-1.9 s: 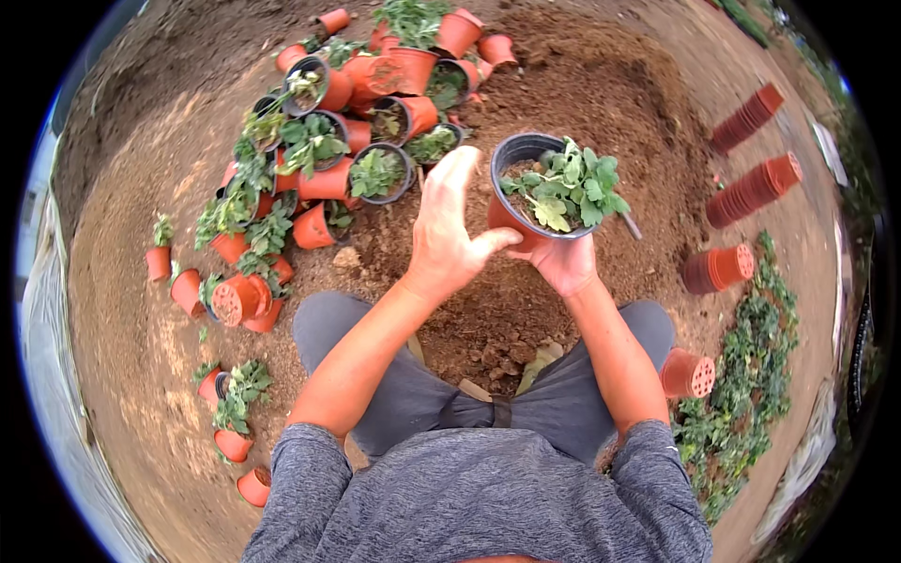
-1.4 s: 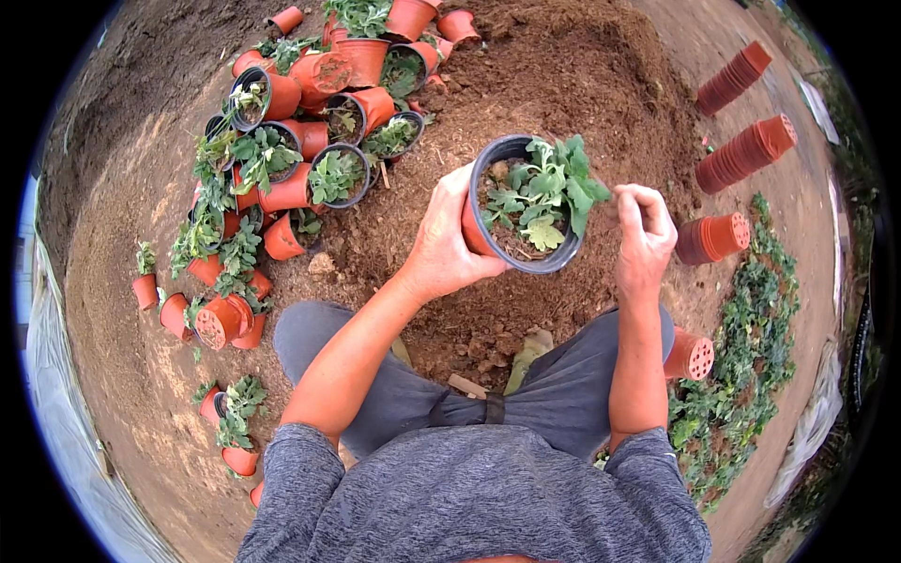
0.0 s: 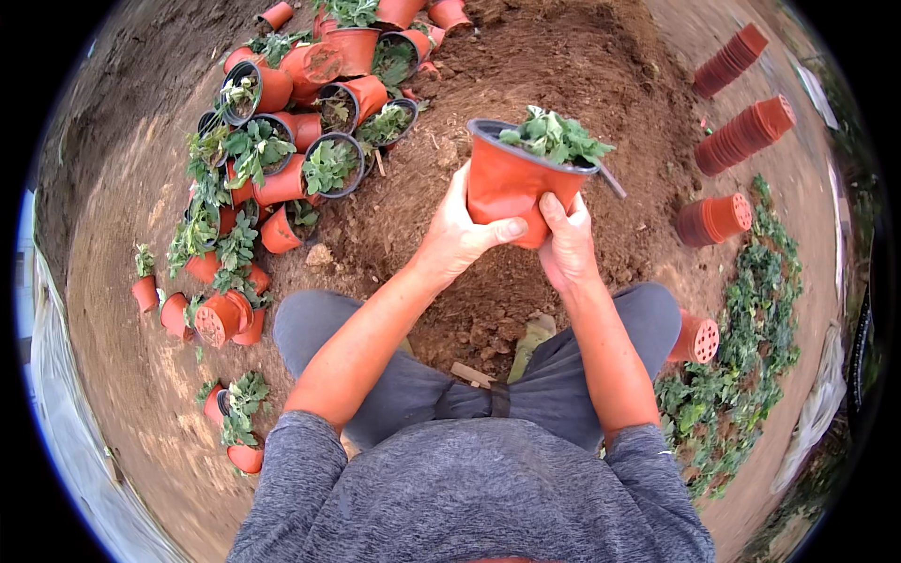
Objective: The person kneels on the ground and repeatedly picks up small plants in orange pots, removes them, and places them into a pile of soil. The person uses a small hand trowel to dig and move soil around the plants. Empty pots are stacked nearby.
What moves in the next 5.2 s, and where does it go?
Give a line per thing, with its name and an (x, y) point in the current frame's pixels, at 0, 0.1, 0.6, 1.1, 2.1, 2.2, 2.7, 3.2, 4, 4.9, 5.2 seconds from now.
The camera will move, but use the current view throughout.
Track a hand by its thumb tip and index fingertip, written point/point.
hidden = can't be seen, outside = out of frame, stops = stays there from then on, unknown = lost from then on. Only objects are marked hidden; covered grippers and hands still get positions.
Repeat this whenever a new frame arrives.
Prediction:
orange plastic pot with dark rim: (524, 189) (514, 183) (517, 177) (540, 208) (506, 220) (505, 217) (516, 211) (498, 232) (489, 216) (493, 211) (499, 205)
small green plant with a yellowish leaf: (556, 138) (546, 136) (549, 114) (544, 166) (490, 208) (475, 199) (435, 177) (463, 161) (423, 138) (403, 142) (317, 117)
left hand: (524, 221)/(500, 168) (523, 226)/(501, 178) (519, 225)/(506, 174) (498, 220)/(485, 170) (498, 212)/(501, 189) (493, 204)/(494, 187) (456, 170)/(450, 143) (448, 149)/(453, 119) (404, 141)/(419, 115) (382, 138)/(386, 126) (372, 124)/(375, 115)
right hand: (544, 201)/(544, 168) (536, 210)/(538, 174) (600, 195)/(548, 170) (596, 191)/(570, 173) (560, 203)/(541, 186) (559, 202)/(536, 185) (554, 198)/(531, 181) (528, 202)/(500, 196) (531, 203)/(503, 196) (538, 200)/(507, 190) (545, 200)/(515, 190)

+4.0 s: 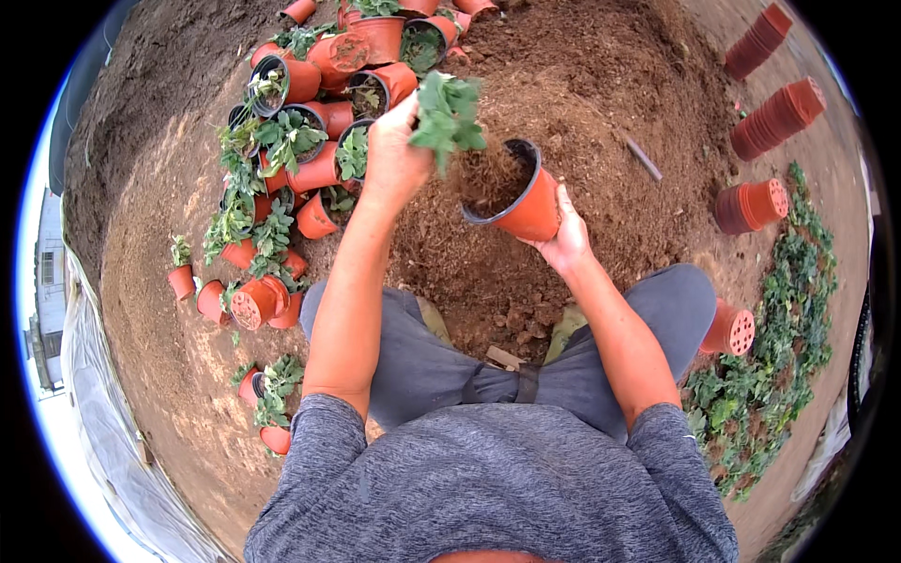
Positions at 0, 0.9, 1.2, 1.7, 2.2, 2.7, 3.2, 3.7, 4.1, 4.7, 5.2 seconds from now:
orange plastic pot with dark rim: (521, 197) (524, 191) (530, 185) (641, 42) (761, 262) (720, 324) (721, 319) (734, 333) stops
small green plant with a yellowish leaf: (450, 120) (430, 125) (343, 104) (404, 101) (386, 113) (428, 118) (402, 105) hidden hidden hidden hidden
left hand: (431, 124)/(445, 97) (410, 121)/(413, 110) (399, 108)/(401, 100) (394, 116)/(407, 106) (388, 122)/(399, 112) (428, 129)/(434, 117) (407, 99)/(399, 93) (661, 298)/(675, 266) (317, 362)/(306, 360) (302, 440)/(287, 449) (291, 437)/(286, 444)
right hand: (564, 184)/(536, 177) (571, 180)/(540, 172) (578, 181)/(548, 172) (648, 75)/(689, 47) (764, 247)/(783, 227) (719, 315)/(749, 303) (730, 314)/(747, 304) (742, 313)/(755, 306) (748, 305)/(758, 298) (756, 252)/(769, 240) (747, 211)/(752, 193)

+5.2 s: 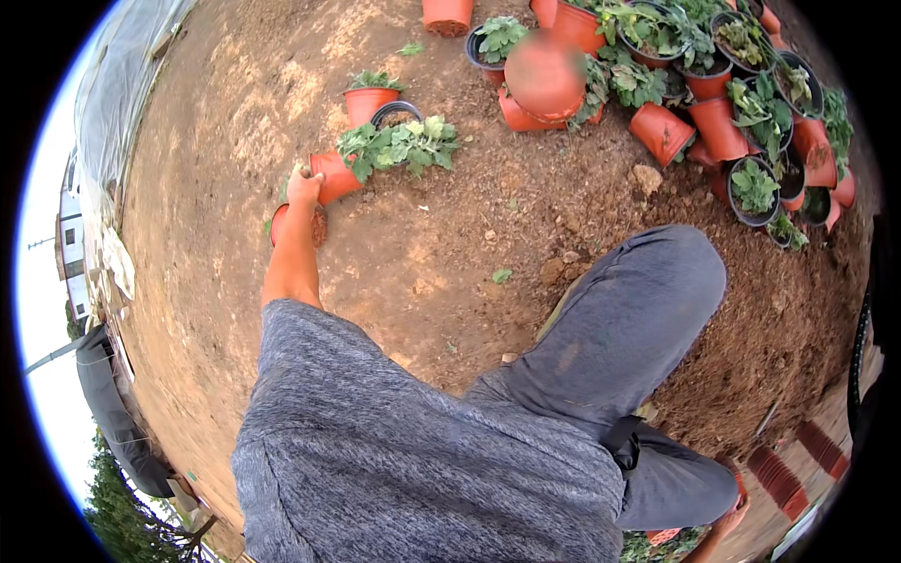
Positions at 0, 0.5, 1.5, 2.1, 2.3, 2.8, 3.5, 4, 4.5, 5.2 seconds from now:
orange plastic pot with dark rim: (335, 176) (371, 213) (796, 419) (792, 407) (793, 398) (792, 397) (792, 403) (781, 412) (793, 400) (778, 398)
bushy gray-green plant: (296, 180) (315, 210) (834, 438) (833, 418) (835, 404) (835, 402) (833, 407) (827, 414) (835, 405) (821, 386)
left hand: (329, 177)/(314, 175) (354, 205)/(360, 206) (783, 442)/(809, 385) (790, 420)/(804, 375) (777, 418)/(790, 370) (777, 416)/(788, 368) (773, 415)/(785, 369) (778, 416)/(791, 371) (773, 409)/(776, 374) (791, 384)/(803, 354)
right hand: (737, 494)/(746, 491) (768, 427)/(779, 416) (783, 448)/(798, 394) (793, 421)/(796, 385) (791, 415)/(790, 382) (789, 411)/(788, 385) (776, 420)/(783, 385) (784, 424)/(783, 388) (774, 412)/(779, 386) (782, 428)/(785, 389)

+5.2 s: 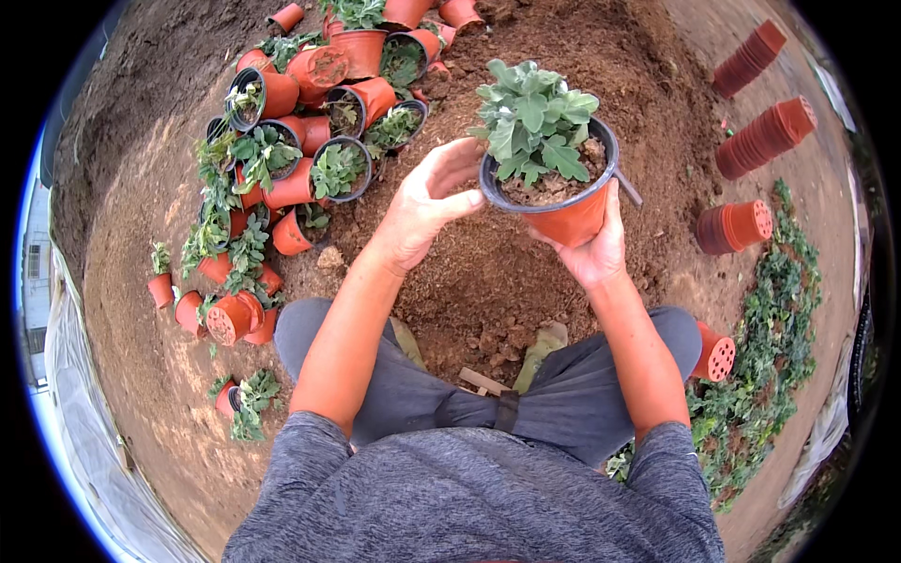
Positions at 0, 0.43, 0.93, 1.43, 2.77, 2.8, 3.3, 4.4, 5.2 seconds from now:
orange plastic pot with dark rim: (559, 190) (529, 209) (519, 212) (516, 217) (739, 348) (737, 352) (697, 345) (714, 359) (714, 359)
bushy gray-green plant: (536, 121) (463, 174) (446, 153) (415, 111) (364, 120) (363, 117) (379, 116) hidden hidden
left hand: (490, 200)/(485, 153) (504, 210)/(487, 173) (480, 187)/(470, 158) (435, 152)/(439, 135) (389, 135)/(383, 123) (391, 135)/(386, 123) (401, 149)/(400, 130) (313, 222)/(288, 200) (313, 475)/(294, 483)
right hand: (617, 181)/(568, 164) (568, 182)/(550, 174) (561, 182)/(535, 176) (554, 192)/(538, 188) (757, 331)/(779, 313) (752, 339)/(775, 321) (715, 328)/(740, 315) (734, 226)/(727, 218) (701, 235)/(702, 229)

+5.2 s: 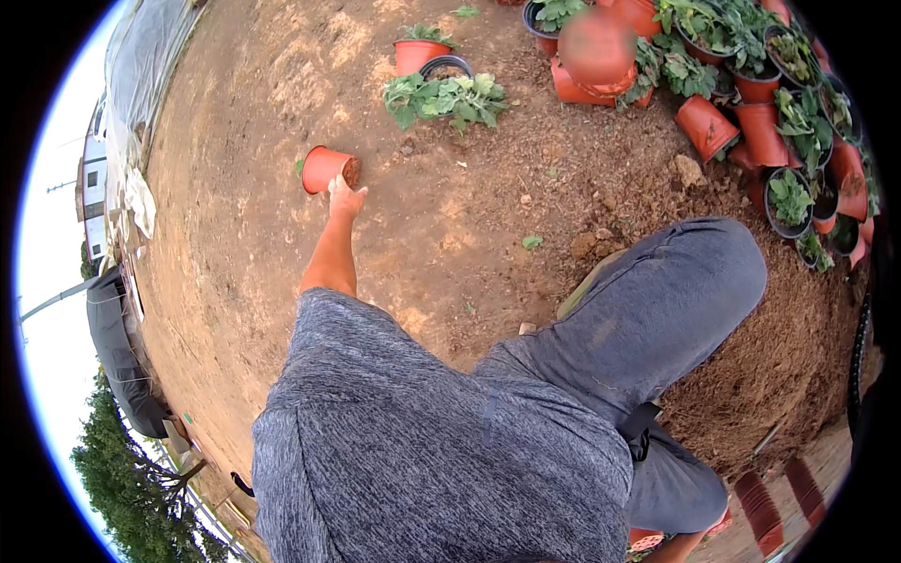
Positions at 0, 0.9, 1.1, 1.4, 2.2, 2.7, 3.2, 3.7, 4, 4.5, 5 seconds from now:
orange plastic pot with dark rim: (329, 170) (377, 171) (435, 176) (714, 138) (785, 457) (791, 444) (787, 459) (773, 447) (775, 441) (770, 429) (761, 408)
bright green leafy plant: (300, 167) (356, 156) (406, 154) (762, 130) (817, 494) (822, 482) (813, 495) (811, 469) (816, 470) hidden hidden
left hand: (364, 188)/(338, 170) (384, 179)/(376, 179) (423, 190)/(421, 192) (663, 184)/(654, 173) (768, 448)/(792, 414) (772, 440)/(781, 404) (762, 447)/(790, 414) (782, 408)/(795, 393) (795, 396)/(804, 387) (816, 402)/(831, 388) (819, 393)/(818, 393)
right hand: (723, 494)/(722, 490) (729, 482)/(733, 477) (747, 473)/(755, 469) (774, 431)/(784, 419) (767, 447)/(776, 415) (769, 435)/(773, 415) (765, 467)/(782, 423) (771, 449)/(775, 421) (769, 441)/(777, 412) (765, 432)/(770, 403) (758, 417)/(758, 387)

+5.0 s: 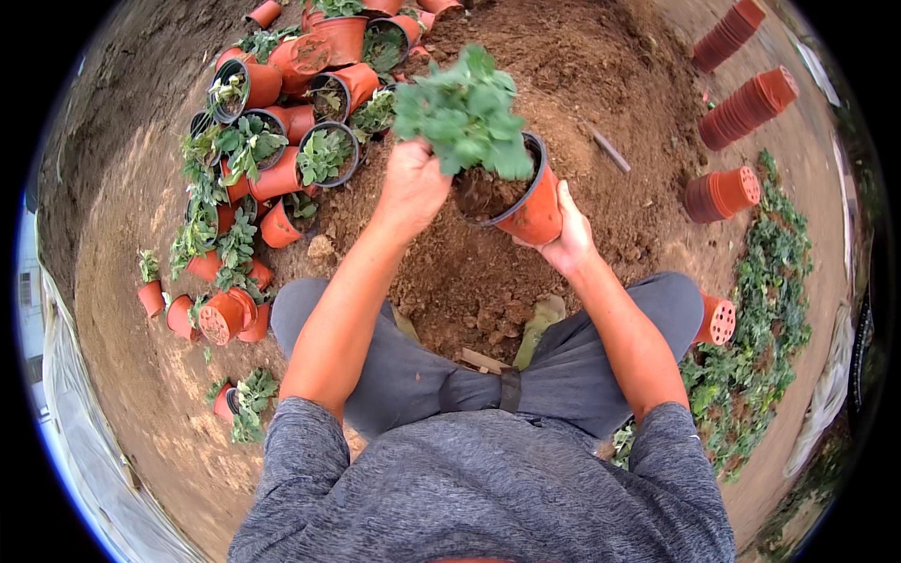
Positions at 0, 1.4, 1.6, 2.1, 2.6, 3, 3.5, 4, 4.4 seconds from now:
orange plastic pot with dark rim: (527, 198) (703, 208) (744, 288) (713, 327) stops
bright green leafy plant: (465, 115) (364, 66) (382, 75) (437, 92) (485, 125) (412, 81) (507, 124) (496, 116) (486, 104)
left hand: (462, 132)/(475, 123) (351, 90)/(363, 95) (368, 96)/(377, 101) (423, 114)/(432, 121) (480, 150)/(483, 139) (431, 108)/(434, 103) (510, 143)/(510, 127) (501, 137)/(495, 123) (485, 127)/(482, 111)
right hand: (564, 180)/(531, 179) (728, 197)/(749, 173) (756, 269)/(776, 254) (710, 257)/(733, 234) (488, 205)/(502, 174) (524, 204)/(521, 182) (519, 195)/(524, 178) (527, 183)/(535, 168) (514, 176)/(513, 159)

